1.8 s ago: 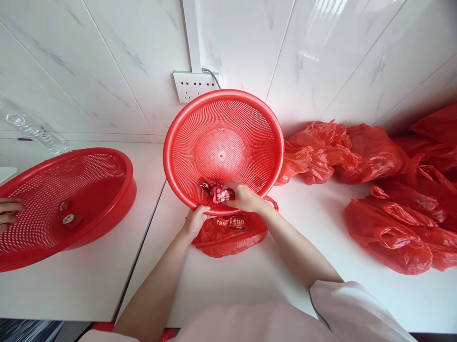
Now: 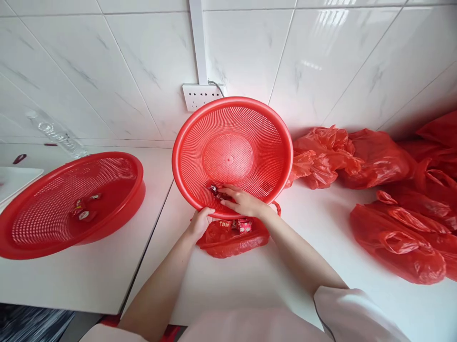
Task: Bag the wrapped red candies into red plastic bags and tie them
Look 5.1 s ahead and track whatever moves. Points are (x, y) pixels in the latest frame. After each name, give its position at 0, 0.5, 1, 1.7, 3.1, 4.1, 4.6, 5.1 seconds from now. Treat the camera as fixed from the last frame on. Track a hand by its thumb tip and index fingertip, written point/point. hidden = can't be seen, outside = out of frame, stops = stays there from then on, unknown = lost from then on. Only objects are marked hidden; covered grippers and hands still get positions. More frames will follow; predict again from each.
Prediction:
red plastic colander: (231, 158) (225, 156) (223, 157) (219, 156) (196, 148) (216, 148) (197, 145) (199, 148)
dark red candy with white label: (222, 195) (238, 191) (240, 179) (226, 217) (226, 217) hidden hidden hidden
red wrapped candy: hidden (230, 194) (230, 194) (226, 191) (228, 191) (233, 220) (233, 220) hidden
small dark red wrapped candy: (213, 189) (213, 189) (213, 189) (213, 189) (213, 189) (222, 186) (231, 195) (233, 215)
left hand: (215, 209)/(219, 201) (212, 208)/(219, 202) (211, 207)/(218, 200) (212, 207)/(218, 201) (202, 200)/(210, 196) (209, 204)/(214, 193) (202, 199)/(206, 189) (199, 199)/(204, 191)
right hand: (225, 202)/(218, 191) (239, 200)/(232, 191) (239, 185)/(237, 172) (229, 193)/(231, 199) (230, 189)/(226, 192) (224, 189)/(220, 188) (236, 202)/(228, 199) (239, 189)/(235, 168)

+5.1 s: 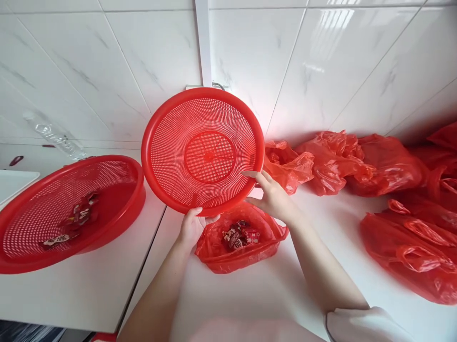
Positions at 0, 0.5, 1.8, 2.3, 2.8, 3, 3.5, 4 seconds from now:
red plastic colander: (204, 153) (243, 93) outside (41, 239) stops
red plastic colander: (69, 212) (60, 216) hidden (204, 171) stops
left hand: (203, 206)/(209, 197) (145, 208)/(116, 203) unknown
right hand: (247, 197)/(243, 175) (272, 180)/(289, 166) (145, 275)/(150, 243) (104, 250)/(114, 227) (178, 261)/(166, 240) (261, 214)/(259, 199) (283, 212)/(283, 203) (299, 206)/(294, 190)

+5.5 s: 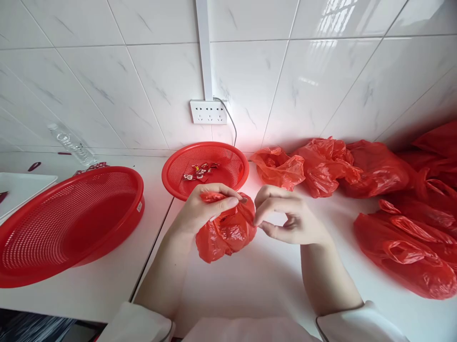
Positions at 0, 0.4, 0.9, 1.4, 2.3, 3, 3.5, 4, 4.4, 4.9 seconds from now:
red plastic bag: (226, 228) (234, 223) (231, 233) (234, 219) (244, 199) (249, 245) (334, 222) (376, 225) (443, 230) (443, 230)
left hand: (237, 200)/(239, 202) (227, 201)/(237, 205) (230, 199)/(233, 204) (223, 199)/(237, 195) (178, 188)/(174, 204) (199, 209)/(204, 201) (196, 202)/(201, 191) (202, 198)/(200, 193) (206, 199)/(205, 197) (204, 202)/(207, 199)
right hand: (262, 224)/(260, 227) (245, 194)/(234, 182) (244, 208)/(242, 196) (259, 184)/(260, 181) (319, 166)/(328, 160) (278, 213)/(273, 199) (367, 229)/(338, 203) unknown

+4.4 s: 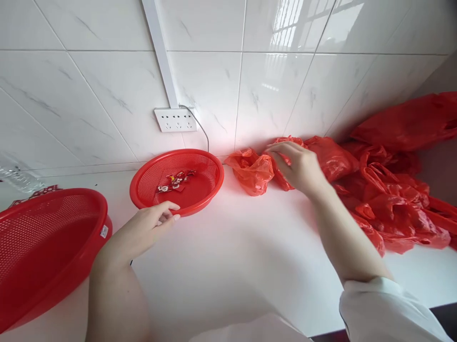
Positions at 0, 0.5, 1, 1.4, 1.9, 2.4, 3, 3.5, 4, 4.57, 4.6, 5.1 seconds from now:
red plastic bag: hidden hidden (241, 174) (260, 150) (273, 128) (184, 201) (184, 200) (213, 201) (232, 199) (230, 195) (229, 195) (228, 221)
loose red plastic bag: (251, 171) (246, 174) (245, 183) (251, 171) (255, 197) (270, 203) (242, 168) stops
left hand: (179, 214)/(179, 211) (177, 218)/(182, 213) (179, 218)/(185, 213) (185, 214)/(189, 211) (195, 207)/(197, 197) (182, 189)/(186, 197) (183, 195)/(196, 188) (208, 210)/(196, 216) (192, 207)/(183, 216) (190, 195)/(198, 192) (191, 194)/(199, 192) (207, 202)/(215, 208)
right hand: (277, 155)/(266, 151) (245, 179)/(249, 177) (247, 180)/(246, 179) (267, 158)/(265, 152) (279, 150)/(280, 144) (256, 210)/(258, 210) (204, 230)/(189, 210) (232, 187)/(243, 205) (283, 175)/(277, 169) (283, 158)/(281, 156) (283, 157)/(281, 154) (232, 228)/(228, 218)

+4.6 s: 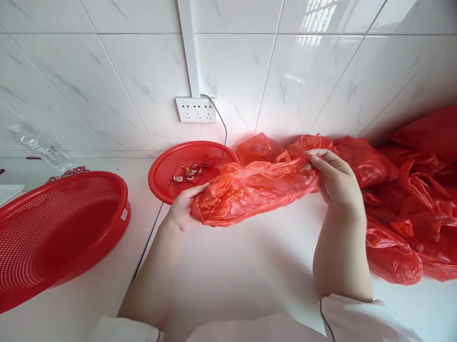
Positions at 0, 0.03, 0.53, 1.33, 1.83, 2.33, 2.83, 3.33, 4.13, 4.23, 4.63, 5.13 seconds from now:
red plastic colander: (193, 174) (193, 174) (193, 174) (193, 174) (193, 174) (196, 176) (206, 171) (217, 170) (222, 170) (221, 170) (222, 168) (217, 167)
red plastic bag: (251, 192) (251, 192) (246, 218) (231, 243) (228, 238) stops
dark brown-red wrapped candy: hidden hidden hidden hidden hidden hidden hidden hidden hidden (230, 200) (231, 195) (232, 189)
left hand: (208, 187)/(217, 185) (209, 187)/(218, 185) (225, 197)/(233, 203) (203, 254)/(203, 249) (207, 253)/(222, 225) (195, 199)/(207, 207) (203, 213)/(205, 212) (207, 216)/(214, 212) (208, 217)/(216, 211) (208, 217)/(216, 212) (209, 217)/(213, 213) (207, 216)/(211, 211)
right hand: (315, 156)/(311, 153) (315, 155)/(312, 152) (247, 225)/(243, 214) (262, 245)/(248, 242) (252, 251)/(237, 216) (242, 234)/(230, 224) (241, 197)/(234, 194) (237, 198)/(233, 200) (231, 205)/(221, 203) (234, 197)/(226, 198) (237, 204)/(230, 191) (231, 191)/(231, 196)

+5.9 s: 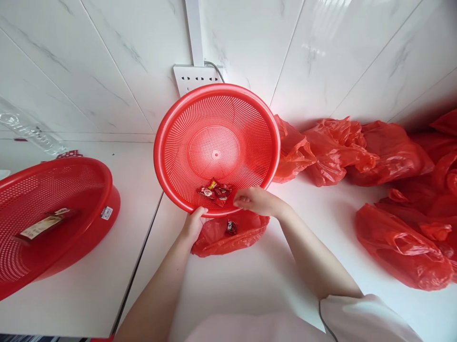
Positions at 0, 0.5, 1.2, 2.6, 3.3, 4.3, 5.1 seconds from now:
red plastic colander: (217, 151) (229, 153) (220, 152) (220, 152) (221, 152) (231, 153) (227, 153)
small red wrapped candy: hidden (228, 192) (233, 191) (221, 241) stops
small red wrapped candy: hidden hidden hidden (233, 189) (238, 192) (245, 232) (245, 232)
red candy with yellow and white print: (213, 185) (213, 185) (213, 185) (213, 185) (213, 185) (222, 189) (232, 182)
right hand: (239, 204)/(236, 206) (232, 196)/(223, 185) (237, 194)/(228, 181) (237, 189)/(229, 180) (237, 192)/(234, 190) (230, 193)/(230, 191) (235, 190)/(233, 182)

